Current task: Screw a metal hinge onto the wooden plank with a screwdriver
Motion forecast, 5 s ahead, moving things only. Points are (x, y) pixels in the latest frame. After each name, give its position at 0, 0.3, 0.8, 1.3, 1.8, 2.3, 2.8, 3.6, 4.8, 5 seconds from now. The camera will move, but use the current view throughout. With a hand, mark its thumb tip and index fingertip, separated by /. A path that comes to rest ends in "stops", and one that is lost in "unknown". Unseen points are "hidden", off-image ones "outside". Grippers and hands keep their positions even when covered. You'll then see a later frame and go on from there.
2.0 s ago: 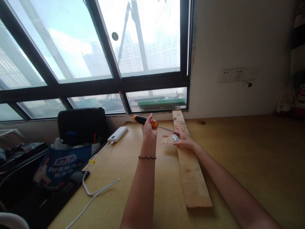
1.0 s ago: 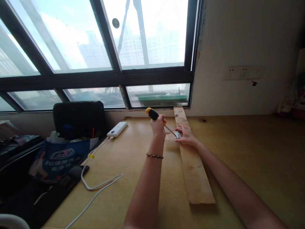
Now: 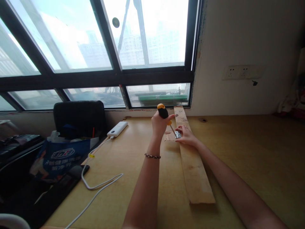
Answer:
black and yellow screwdriver: (167, 118) (167, 118) (166, 117) (170, 117) (173, 117) (176, 117) (173, 115) (167, 118) (158, 116) (158, 116)
left hand: (173, 116)/(166, 116) (172, 116)/(165, 110) (168, 117)/(167, 113) (178, 115)/(173, 115) (182, 117)/(176, 116) (182, 121)/(178, 118) (177, 118)/(173, 113) (174, 118)/(167, 118) (160, 119)/(159, 112) (161, 119)/(160, 112)

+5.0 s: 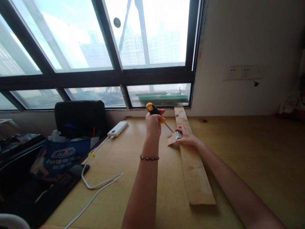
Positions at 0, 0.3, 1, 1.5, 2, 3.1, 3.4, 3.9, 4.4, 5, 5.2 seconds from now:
black and yellow screwdriver: (158, 116) (160, 117) (163, 116) (169, 117) (172, 117) (178, 118) (177, 115) (176, 116) stops
left hand: (161, 119)/(161, 112) (162, 119)/(161, 113) (165, 119)/(164, 113) (173, 121)/(173, 115) (175, 121)/(174, 116) (184, 123)/(177, 114) (184, 117)/(176, 109) (182, 119)/(176, 112) (182, 119)/(176, 112) (182, 119)/(178, 116) (184, 121)/(178, 117)
right hand: (177, 141)/(176, 131) (177, 141)/(176, 129) (181, 138)/(184, 124) stops

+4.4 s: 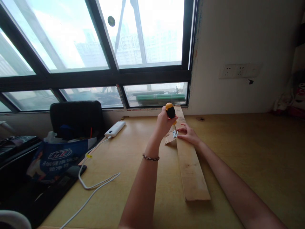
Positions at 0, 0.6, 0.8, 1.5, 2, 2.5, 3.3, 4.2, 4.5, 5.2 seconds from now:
black and yellow screwdriver: (172, 115) (171, 116) (171, 116) (172, 114) (175, 116) (177, 115) (176, 114) (168, 110) (148, 113) (146, 115)
left hand: (178, 118)/(171, 111) (177, 118)/(173, 115) (179, 120)/(173, 116) (177, 118)/(174, 114) (183, 120)/(178, 117) (180, 122)/(178, 115) (180, 119)/(178, 112) (174, 113)/(171, 105) (152, 111)/(147, 105) (150, 113)/(146, 108)

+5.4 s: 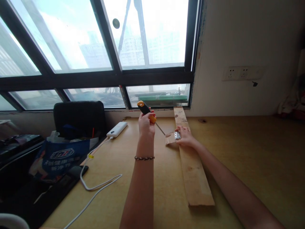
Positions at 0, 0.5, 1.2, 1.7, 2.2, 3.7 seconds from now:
black and yellow screwdriver: (150, 115) (160, 117) (164, 119) (167, 119) (165, 119) (163, 118)
left hand: (154, 114)/(149, 109) (164, 117)/(161, 112) (167, 120)/(164, 115) (176, 117)/(167, 122) (170, 118)/(164, 115) (167, 117)/(161, 114)

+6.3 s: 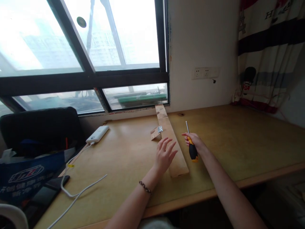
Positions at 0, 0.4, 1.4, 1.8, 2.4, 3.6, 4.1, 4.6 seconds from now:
black and yellow screwdriver: (191, 144) (196, 145) (195, 142) (196, 142) (196, 142) (199, 145) stops
left hand: (176, 151)/(177, 143) (163, 143)/(164, 141) (159, 142)/(162, 145) (159, 142)/(162, 145) (158, 141)/(162, 145) (159, 143)/(162, 146) (159, 143)/(162, 147) (159, 142)/(158, 142)
right hand: (184, 135)/(183, 136) (191, 141)/(190, 139) (194, 142)/(192, 138) (194, 142)/(192, 138) (191, 141)/(193, 139) unknown

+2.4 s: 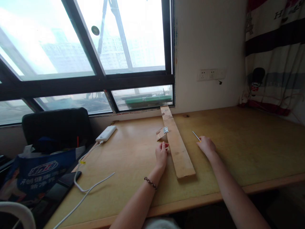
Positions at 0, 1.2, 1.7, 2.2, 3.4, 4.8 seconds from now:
left hand: (165, 142)/(168, 146) (165, 143)/(168, 146) (165, 143)/(168, 147) (165, 142)/(164, 142) (162, 133)/(166, 132) (167, 133)/(164, 128)

